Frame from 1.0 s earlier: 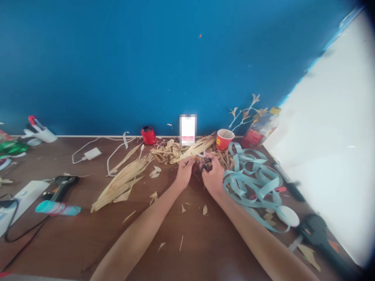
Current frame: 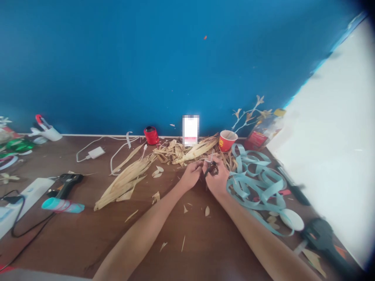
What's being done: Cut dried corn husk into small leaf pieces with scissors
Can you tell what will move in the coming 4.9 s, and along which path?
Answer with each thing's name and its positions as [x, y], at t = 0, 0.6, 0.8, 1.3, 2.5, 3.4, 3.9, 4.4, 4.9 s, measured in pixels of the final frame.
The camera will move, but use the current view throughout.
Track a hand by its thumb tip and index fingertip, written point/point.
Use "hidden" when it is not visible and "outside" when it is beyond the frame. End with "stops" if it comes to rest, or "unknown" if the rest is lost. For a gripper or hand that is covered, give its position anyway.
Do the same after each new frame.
black-handled scissors: [210, 165] [205, 166] [206, 166] [205, 163] [207, 160] [206, 161] [198, 158] stops
small corn husk piece: [202, 162] [196, 161] [196, 160] [193, 158] [194, 160] [186, 156] [190, 156] [191, 155] [194, 156]
left hand: [203, 167]/[205, 172] [200, 164]/[202, 167] [196, 163]/[198, 169] [194, 162]/[195, 166] [194, 161]/[194, 167] [185, 157]/[190, 160] [188, 157]/[193, 161] [188, 157]/[191, 156] [193, 157]/[195, 157]
right hand: [207, 165]/[209, 158] [205, 168]/[205, 160] [205, 169]/[204, 160] [205, 167]/[205, 158] [205, 165]/[210, 153] [210, 169]/[210, 161] [201, 162]/[196, 159] [199, 154]/[196, 158] [197, 161]/[193, 160]

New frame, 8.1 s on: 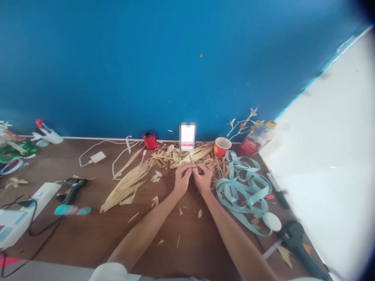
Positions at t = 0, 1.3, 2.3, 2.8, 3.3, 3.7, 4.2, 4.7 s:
left hand: [191, 168]/[196, 168] [192, 166]/[193, 168] [191, 165]/[191, 165] [192, 167]/[194, 168] [191, 166]/[194, 167] [189, 165]/[191, 162] [190, 164]/[192, 166] [191, 165]/[191, 166]

